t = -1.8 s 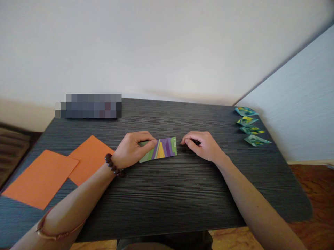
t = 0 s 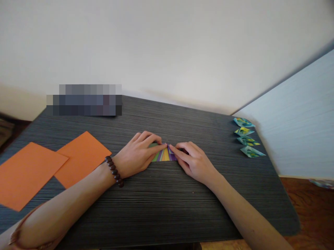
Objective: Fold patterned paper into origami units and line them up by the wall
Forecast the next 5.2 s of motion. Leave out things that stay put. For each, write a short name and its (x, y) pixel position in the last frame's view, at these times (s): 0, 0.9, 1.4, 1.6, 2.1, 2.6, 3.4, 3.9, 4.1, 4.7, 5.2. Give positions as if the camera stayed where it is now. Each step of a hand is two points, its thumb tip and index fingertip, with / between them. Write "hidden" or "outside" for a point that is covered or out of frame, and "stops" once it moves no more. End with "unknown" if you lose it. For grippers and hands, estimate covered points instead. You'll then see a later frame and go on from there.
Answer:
left hand: (156, 151)/(168, 146) (155, 151)/(168, 146) (155, 150)/(169, 145) (155, 151)/(168, 145) (155, 151)/(167, 145) (155, 151)/(169, 145) (165, 153)/(168, 146) stops
right hand: (179, 157)/(168, 147) (177, 159)/(168, 148) (177, 158)/(170, 147) (178, 158)/(169, 150) (178, 159)/(169, 151) (177, 160)/(168, 151) (181, 165)/(173, 155) (177, 152)/(169, 149) (178, 154)/(171, 151) (186, 162)/(180, 158) (179, 154)/(172, 148)

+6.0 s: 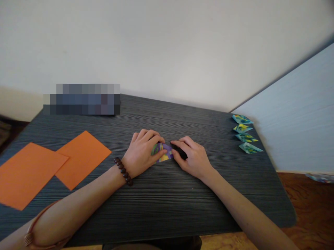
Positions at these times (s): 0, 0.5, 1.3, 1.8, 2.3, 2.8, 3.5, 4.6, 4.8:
purple, green and yellow patterned paper: (164, 152) (160, 160) (159, 158) (160, 156) (165, 161) (163, 140) (165, 136) (164, 140) (164, 141)
left hand: (165, 149)/(164, 144) (162, 148)/(162, 149) (160, 146)/(161, 149) (159, 144)/(161, 147) (159, 152)/(167, 151) (156, 145)/(160, 142) (161, 153)/(167, 145) (159, 156)/(170, 148) (159, 157)/(169, 149)
right hand: (174, 151)/(171, 143) (168, 151)/(167, 154) (173, 151)/(171, 155) (177, 147)/(176, 151) (179, 146)/(177, 151) (169, 155)/(164, 149) (173, 144)/(174, 144) (173, 143)/(177, 145) (174, 143)/(177, 144)

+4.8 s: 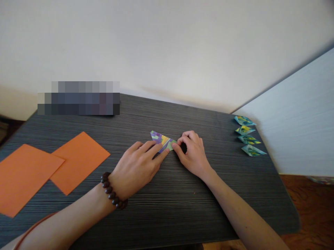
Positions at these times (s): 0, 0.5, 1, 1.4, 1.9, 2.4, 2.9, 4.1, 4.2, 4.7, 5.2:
purple, green and yellow patterned paper: (164, 142) (165, 142) (165, 143) (164, 142) (165, 142) (164, 143) (165, 143) (166, 147) (167, 147) (166, 150) (165, 154)
left hand: (160, 159)/(169, 152) (160, 159)/(169, 153) (160, 160)/(170, 153) (159, 160)/(169, 153) (159, 161)/(169, 153) (158, 161)/(169, 153) (159, 161)/(167, 156) (159, 150)/(162, 137) (160, 150)/(164, 139) (159, 149)/(165, 143) (160, 148)/(161, 146)
right hand: (175, 145)/(178, 146) (174, 145)/(178, 146) (179, 145)/(178, 142) (177, 145)/(179, 139) (180, 147)/(180, 140) (177, 148)/(179, 140) (176, 149)/(179, 140) (172, 150)/(170, 140) (172, 150)/(170, 140) (172, 152)/(169, 143) (171, 151)/(168, 147)

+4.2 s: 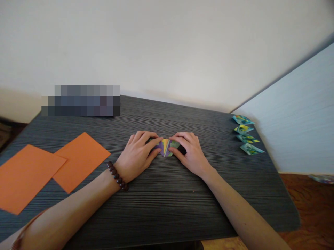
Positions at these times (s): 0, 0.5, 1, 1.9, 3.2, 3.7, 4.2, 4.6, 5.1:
purple, green and yellow patterned paper: (166, 147) (165, 150) (164, 154) stops
left hand: (159, 149)/(163, 139) (159, 149)/(165, 143) (159, 147)/(161, 145) (156, 160)/(161, 155) (152, 163)/(163, 152) (153, 164)/(163, 152) (152, 159)/(161, 152) stops
right hand: (171, 149)/(170, 140) (171, 151)/(168, 143) (171, 150)/(167, 146) (174, 156)/(164, 152) (180, 151)/(172, 143) (174, 150)/(173, 143) (180, 149)/(174, 144) (183, 150)/(174, 142) (175, 152)/(173, 145)

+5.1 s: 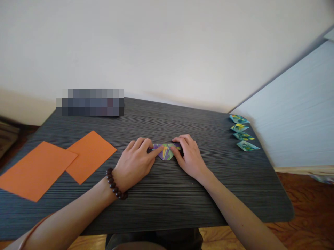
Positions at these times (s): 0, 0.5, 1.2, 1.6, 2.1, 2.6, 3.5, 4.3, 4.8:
purple, green and yellow patterned paper: (166, 151) (166, 152) (168, 149) (166, 151) (167, 147) (167, 148) (166, 149) (164, 142) (164, 142)
left hand: (154, 154)/(164, 148) (158, 152)/(162, 147) (161, 148)/(166, 140) (160, 146)/(162, 145) (163, 148)/(164, 141) (164, 145)/(163, 140) (162, 145)/(166, 142) (155, 148)/(161, 146) (154, 146)/(161, 145)
right hand: (175, 148)/(173, 142) (172, 149)/(172, 145) (174, 145)/(172, 146) (174, 146)/(172, 147) (174, 149)/(175, 139) (173, 151)/(172, 143) (172, 151)/(171, 149) (173, 150)/(167, 146) (174, 147)/(172, 146)

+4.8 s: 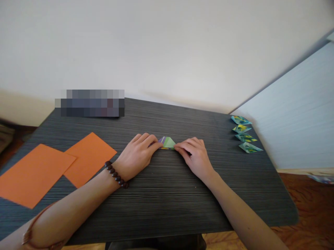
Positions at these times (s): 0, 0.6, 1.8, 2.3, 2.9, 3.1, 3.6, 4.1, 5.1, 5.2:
left hand: (156, 148)/(163, 147) (151, 148)/(158, 148) (159, 146)/(157, 143) (154, 145)/(157, 145) (157, 147)/(159, 145) (156, 148)/(159, 147) (145, 149)/(171, 150) stops

